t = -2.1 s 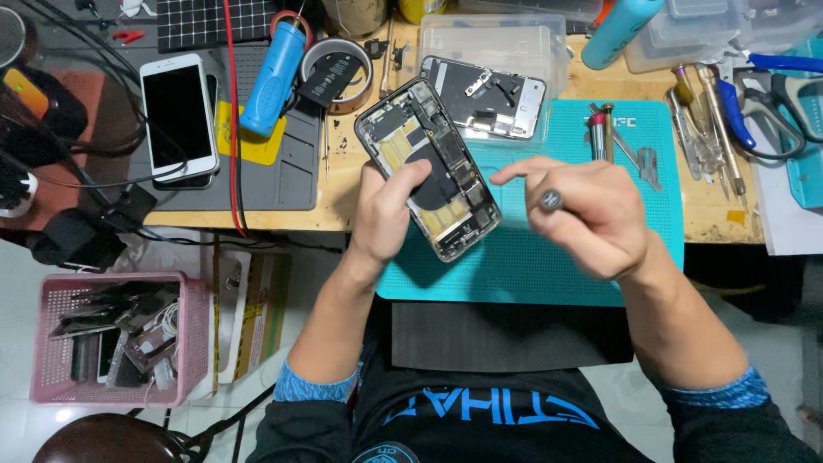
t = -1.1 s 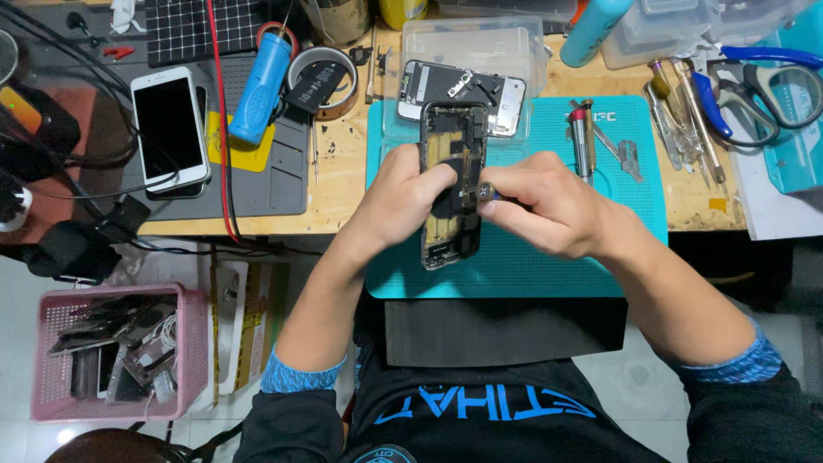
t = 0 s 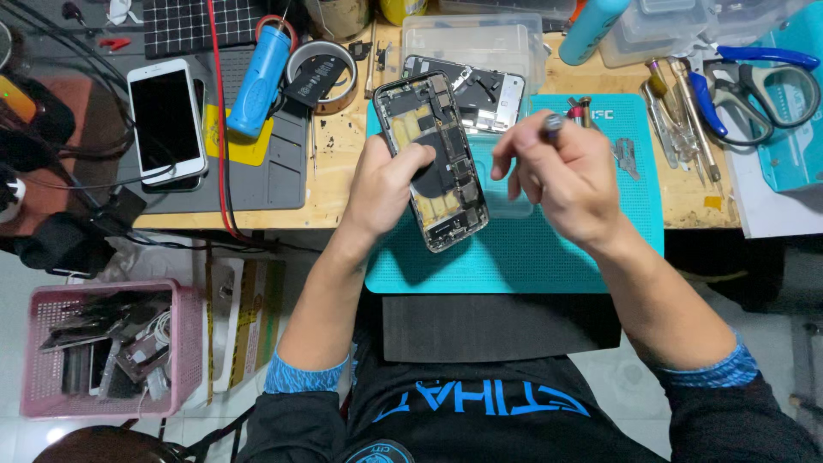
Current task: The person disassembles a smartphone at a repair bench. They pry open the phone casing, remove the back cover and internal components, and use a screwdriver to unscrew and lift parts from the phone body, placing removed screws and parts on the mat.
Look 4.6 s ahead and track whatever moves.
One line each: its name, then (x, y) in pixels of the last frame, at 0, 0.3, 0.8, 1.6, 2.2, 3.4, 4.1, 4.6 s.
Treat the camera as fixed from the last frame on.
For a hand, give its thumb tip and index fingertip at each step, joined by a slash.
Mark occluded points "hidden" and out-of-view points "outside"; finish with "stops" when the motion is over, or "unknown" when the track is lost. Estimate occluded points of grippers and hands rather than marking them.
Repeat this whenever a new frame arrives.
opened smartphone body: (431, 162) (435, 167) (443, 173) (426, 152) (423, 149) (469, 141) (412, 125) (393, 130)
black precision screwdriver: (550, 129) (548, 157) (534, 153) (511, 200) (580, 132) (556, 140) stops
gold precision screwdriver: (588, 118) (588, 118) (588, 118) (588, 118) (588, 118) (588, 118) (607, 70) (505, 163)
left hand: (425, 151)/(444, 146) (432, 154)/(444, 156) (439, 159)/(451, 160) (416, 140)/(418, 135) (415, 144)/(430, 124) (475, 149)/(481, 124) (423, 143)/(440, 105) (362, 112)/(423, 93)
right hand: (525, 138)/(516, 161) (525, 160)/(535, 198) (511, 158)/(523, 195) (515, 200)/(469, 179) (554, 143)/(537, 118) (604, 130)/(611, 129) (596, 95)/(600, 95) (511, 172)/(519, 151)

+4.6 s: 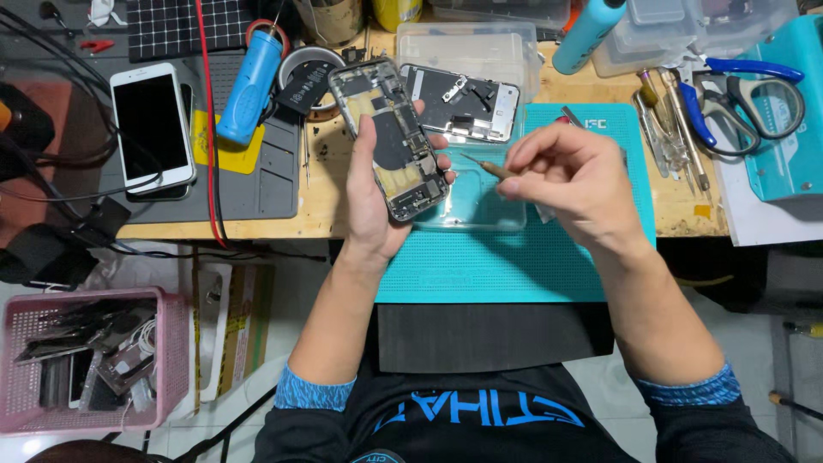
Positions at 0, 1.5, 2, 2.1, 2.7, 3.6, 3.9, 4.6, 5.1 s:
opened smartphone body: (388, 139) (415, 142) (426, 142) (430, 142) (433, 136) (428, 146) stops
gold precision screwdriver: (502, 174) (496, 194) (497, 195) (498, 194) (485, 188) (492, 154) (491, 137) (484, 131) (481, 131)
left hand: (357, 121)/(419, 102) (362, 131)/(447, 137) (384, 138)/(453, 145) (390, 141)/(457, 147) (408, 148)/(452, 152) (417, 139)/(433, 121) (449, 163)/(438, 132) (455, 175)/(440, 131) (455, 171)/(438, 131)
right hand: (507, 182)/(515, 162) (480, 193)/(478, 184) (477, 192)/(475, 183) (478, 192)/(477, 181) (472, 185)/(473, 181) (463, 160)/(486, 112) (469, 155)/(496, 95) (467, 155)/(492, 80) (464, 154)/(498, 74)

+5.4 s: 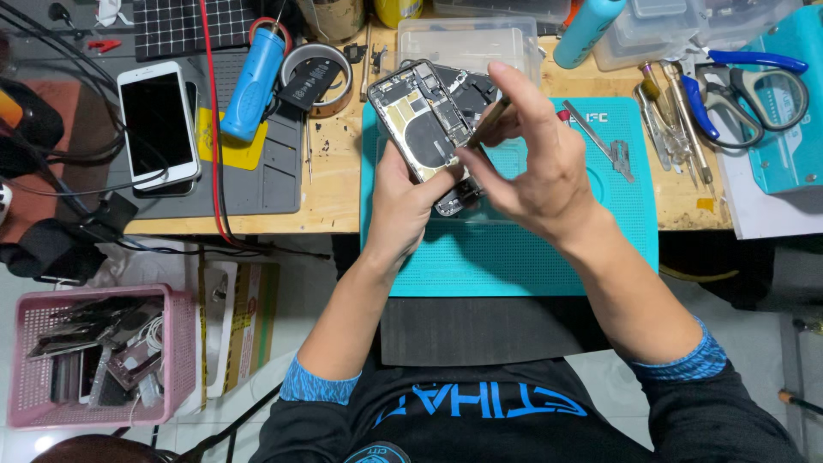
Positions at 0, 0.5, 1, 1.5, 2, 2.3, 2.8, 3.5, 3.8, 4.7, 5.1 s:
opened smartphone body: (428, 136) (430, 135) (430, 135) (429, 134) (429, 133) (431, 132) (394, 126) (393, 128) (400, 130) (421, 133) (427, 131)
gold precision screwdriver: (485, 125) (491, 124) (491, 123) (491, 119) (488, 120) (494, 119) (566, 100) (567, 121) (540, 143) (509, 136) (510, 136)
left hand: (455, 165)/(441, 127) (458, 171)/(444, 139) (459, 169)/(445, 134) (459, 164)/(444, 124) (458, 165)/(445, 127) (459, 171)/(447, 135) (431, 156)/(412, 135) (421, 155)/(413, 131) (425, 157)/(417, 138) (402, 150)/(394, 111) (439, 164)/(428, 124)
right hand: (469, 146)/(498, 71) (473, 148)/(504, 77) (474, 149)/(504, 76) (469, 146)/(506, 66) (472, 142)/(501, 65) (477, 146)/(510, 71) (533, 120)/(550, 86) (544, 126)/(556, 117) (520, 148)/(568, 107) (492, 151)/(486, 141) (497, 151)/(497, 123)

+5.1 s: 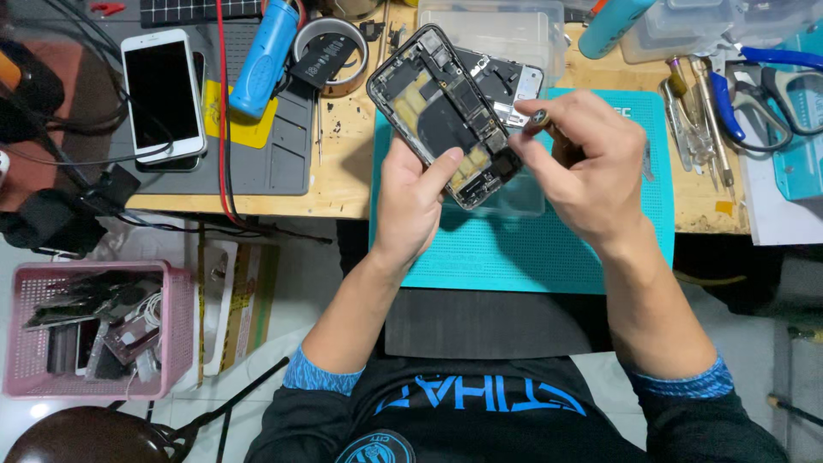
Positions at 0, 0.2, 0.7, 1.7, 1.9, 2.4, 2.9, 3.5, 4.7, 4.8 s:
opened smartphone body: (445, 117) (450, 120) (448, 124) (458, 140) (465, 140) (476, 127) (483, 126) (470, 130) stops
gold precision screwdriver: (532, 126) (525, 150) (530, 161) (596, 138) (602, 150) (578, 186) (576, 192) (569, 187) (584, 158) (579, 163)
left hand: (455, 152)/(445, 110) (462, 157)/(457, 126) (462, 158)/(454, 127) (465, 167)/(463, 126) (470, 168)/(470, 128) (471, 164)/(477, 145) (468, 166)/(472, 111) (465, 162)/(464, 122) (472, 166)/(474, 159) (471, 164)/(468, 160)
right hand: (518, 141)/(520, 112) (501, 155)/(506, 125) (498, 155)/(513, 137) (611, 102)/(569, 129) (648, 89)/(608, 146) (662, 80)/(639, 150) (656, 82)/(637, 153) (645, 85)/(627, 151) (627, 96)/(610, 156) (630, 96)/(611, 158)

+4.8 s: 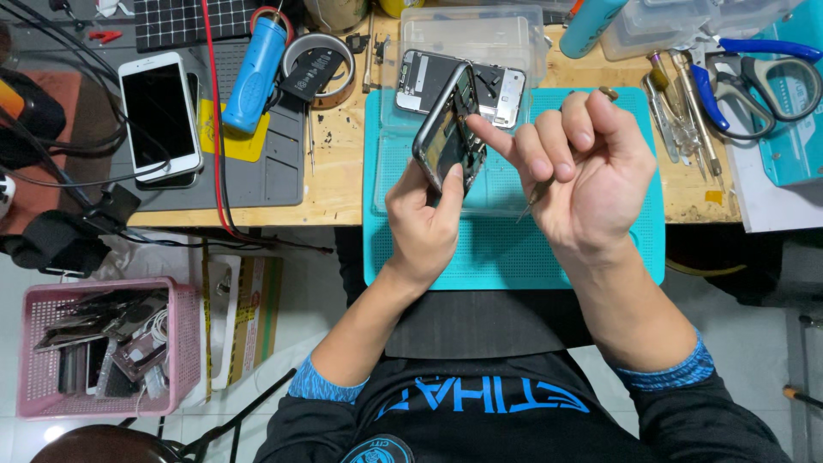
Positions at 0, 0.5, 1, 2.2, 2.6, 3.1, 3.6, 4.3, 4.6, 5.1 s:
opened smartphone body: (450, 134) (453, 133) (448, 144) (458, 186) (459, 188) (457, 185) (461, 200) (459, 197) (462, 204) (457, 180)
gold precision screwdriver: (561, 159) (556, 168) (570, 145) (584, 93) (569, 75) (581, 95) (565, 81) (575, 82) (558, 83) (531, 127)
left hand: (457, 166)/(455, 163) (455, 171)/(448, 131) (457, 171)/(452, 147) (457, 182)/(460, 163) (458, 187)/(470, 166) (457, 183)/(469, 157) (458, 199)/(469, 186) (457, 195)/(470, 179) (463, 202)/(475, 188) (457, 175)/(464, 150)
right hand: (604, 93)/(591, 153) (601, 89)/(592, 143) (585, 94)/(561, 140) (553, 99)/(558, 94) (561, 71)/(558, 68) (553, 98)/(556, 91) (545, 83)/(549, 84) (543, 95)/(548, 89) (541, 87)/(542, 84) (506, 144)/(517, 121)

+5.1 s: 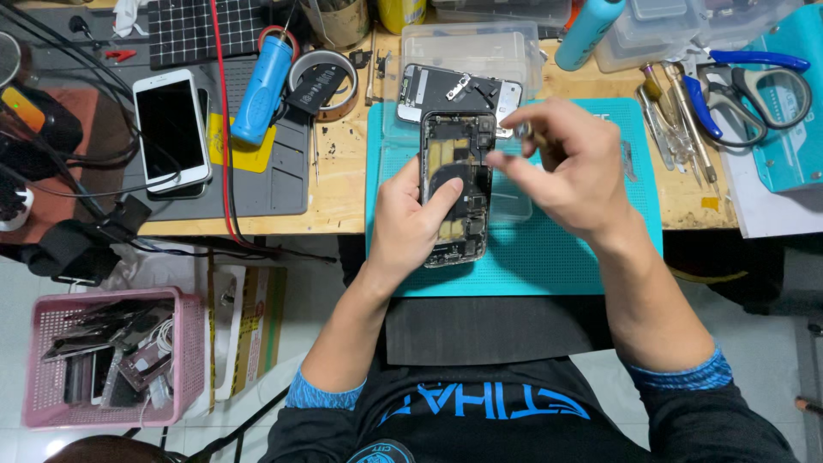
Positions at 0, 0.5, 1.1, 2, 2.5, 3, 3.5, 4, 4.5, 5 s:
opened smartphone body: (457, 188) (449, 188) (452, 188) (464, 208) (461, 205) (463, 209) (458, 191) stops
gold precision screwdriver: (527, 136) (505, 176) (509, 169) (497, 170) (497, 169) (495, 169) (523, 138) (516, 125) stops
left hand: (457, 183)/(463, 160) (449, 178)/(455, 156) (451, 183)/(449, 169) (461, 204)/(462, 186) (458, 201)/(461, 182) (459, 205)/(461, 182) (458, 185)/(460, 163) (457, 184)/(455, 170) stops
right hand: (504, 153)/(513, 131) (481, 173)/(484, 147) (491, 158)/(472, 124) (515, 169)/(506, 160) (511, 170)/(501, 156) (509, 169)/(506, 158) (510, 142)/(501, 122) (497, 129)/(502, 120) (502, 128)/(508, 116) (497, 137)/(508, 130)

